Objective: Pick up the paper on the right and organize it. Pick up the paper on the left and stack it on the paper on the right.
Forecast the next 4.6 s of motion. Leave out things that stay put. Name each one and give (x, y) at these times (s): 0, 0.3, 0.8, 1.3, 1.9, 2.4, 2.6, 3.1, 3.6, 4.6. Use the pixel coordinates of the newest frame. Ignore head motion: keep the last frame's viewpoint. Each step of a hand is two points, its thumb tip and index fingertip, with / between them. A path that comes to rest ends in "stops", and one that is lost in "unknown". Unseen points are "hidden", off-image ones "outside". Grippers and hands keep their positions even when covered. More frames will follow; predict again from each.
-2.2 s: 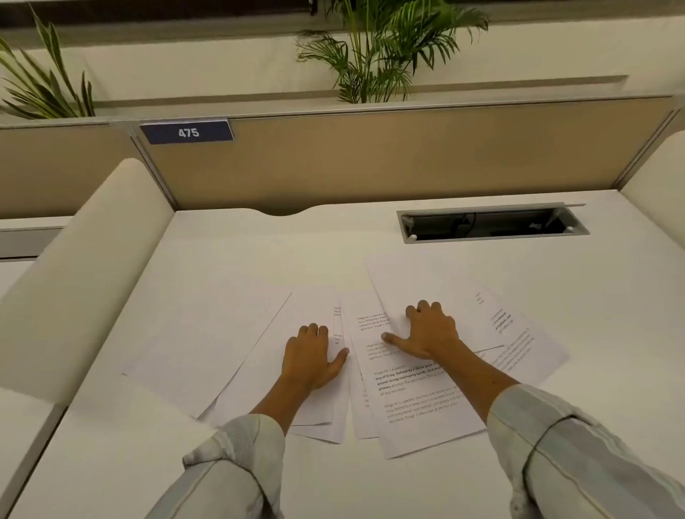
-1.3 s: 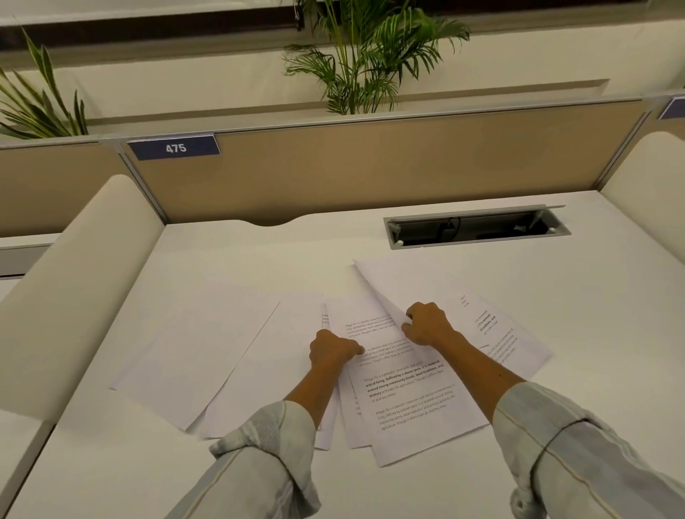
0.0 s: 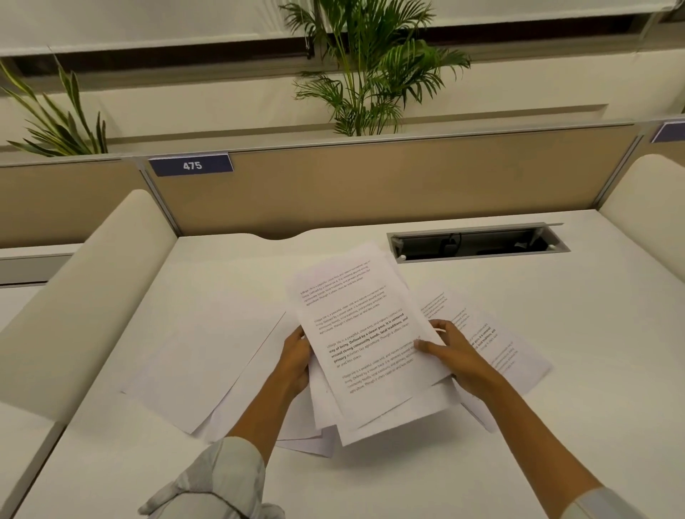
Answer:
stack of printed papers: (375, 358) (368, 356) (343, 342) (342, 331) (361, 338) (382, 317) (383, 318) (405, 313) (436, 324) (411, 356)
printed paper sheet: (362, 332) (362, 335) (339, 324) (338, 316) (341, 294) hidden hidden hidden hidden hidden
printed paper sheet: (484, 348) (484, 348) (469, 351) (464, 348) (430, 261) (391, 293) (389, 300) (412, 302) (441, 312) (432, 317)
printed paper sheet: (268, 377) (268, 377) (268, 377) (268, 377) (268, 377) (268, 377) (268, 377) (268, 377) (279, 374) (360, 280)
left hand: (328, 332)/(330, 322) (308, 316)/(337, 324) (324, 354)/(322, 338) (325, 343)/(320, 330) (349, 331)/(346, 315) (343, 313)/(352, 310) (327, 291)/(354, 297) (370, 319)/(369, 304) (335, 368)/(305, 353) (316, 271)/(333, 262)
right hand: (412, 342)/(423, 327) (405, 348)/(404, 336) (479, 327)/(498, 316) (494, 348)/(503, 337) (468, 283)/(469, 282) (424, 314)/(419, 305) (422, 320)/(419, 308) (435, 316)/(424, 302) (462, 326)/(456, 316) (430, 344)/(425, 334)

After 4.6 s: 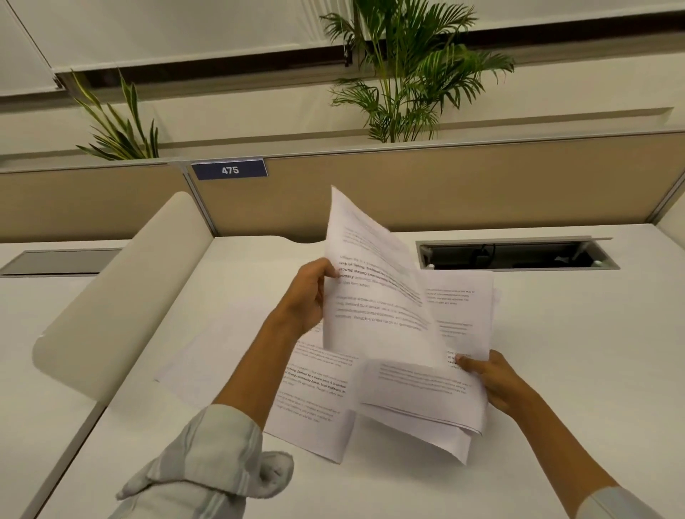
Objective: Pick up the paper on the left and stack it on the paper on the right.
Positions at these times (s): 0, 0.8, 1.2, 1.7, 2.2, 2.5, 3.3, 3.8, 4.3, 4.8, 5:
stack of printed papers: (433, 369) (413, 369) (417, 368) (424, 359) (451, 342) (458, 349) (442, 358) (420, 347) (388, 324) (381, 262) (384, 305)
printed paper sheet: (380, 289) (411, 352) (413, 350) (419, 344) (450, 329) (459, 335) (443, 344) (423, 334) hidden hidden hidden
printed paper sheet: (216, 355) (216, 355) (227, 349) (239, 323) (304, 335) (314, 374) (304, 363) (316, 273) (386, 304) hidden hidden
printed paper sheet: (314, 391) (314, 391) (314, 391) (314, 391) (314, 391) (314, 391) (286, 427) (366, 291) hidden hidden hidden
left hand: (338, 277)/(356, 269) (372, 354)/(360, 330) (266, 387)/(242, 351) (244, 350)/(241, 349) (302, 321)/(302, 307) (279, 378)/(272, 370) (267, 383)/(266, 376) (297, 311)/(295, 294) (355, 341)/(346, 315) (354, 289)/(343, 269) (357, 278)/(338, 260)
right hand: (454, 358)/(450, 347) (441, 357)/(433, 351) (447, 369)/(442, 358) (454, 366)/(449, 355) (478, 357)/(472, 341) (486, 367)/(480, 350) (473, 371)/(465, 359) (448, 356)/(444, 344) (429, 329)/(420, 320) (418, 285)/(417, 273) (406, 294)/(412, 278)

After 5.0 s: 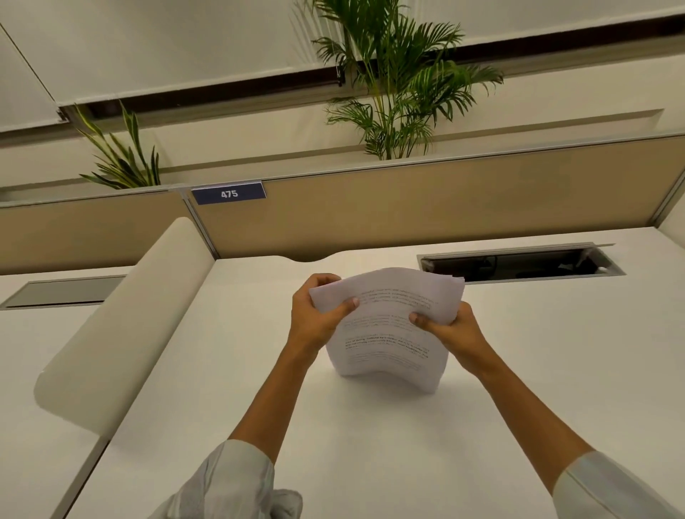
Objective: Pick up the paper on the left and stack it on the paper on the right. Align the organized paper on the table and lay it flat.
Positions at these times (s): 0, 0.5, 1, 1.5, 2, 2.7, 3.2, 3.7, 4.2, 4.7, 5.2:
stack of printed papers: (387, 326) (386, 327) (362, 284) (373, 283) (371, 324) (381, 309) (373, 307) (366, 281) (366, 291) (371, 274) (372, 283)
left hand: (359, 300)/(339, 282) (360, 316)/(358, 304) (333, 298)/(320, 281) (317, 304)/(315, 282) (332, 340)/(327, 322) (317, 311)/(289, 301) (350, 339)/(353, 323) (338, 309)/(340, 292) (344, 317)/(344, 300) (345, 316)/(349, 301) (350, 313)/(349, 308)
right hand: (410, 314)/(415, 296) (405, 345)/(402, 320) (417, 308)/(418, 290) (428, 279)/(429, 262) (412, 335)/(412, 315) (417, 335)/(415, 321) (371, 349)/(385, 328) (393, 299)/(394, 285) (399, 319)/(391, 306) (406, 314)/(406, 302) (407, 304)/(407, 300)

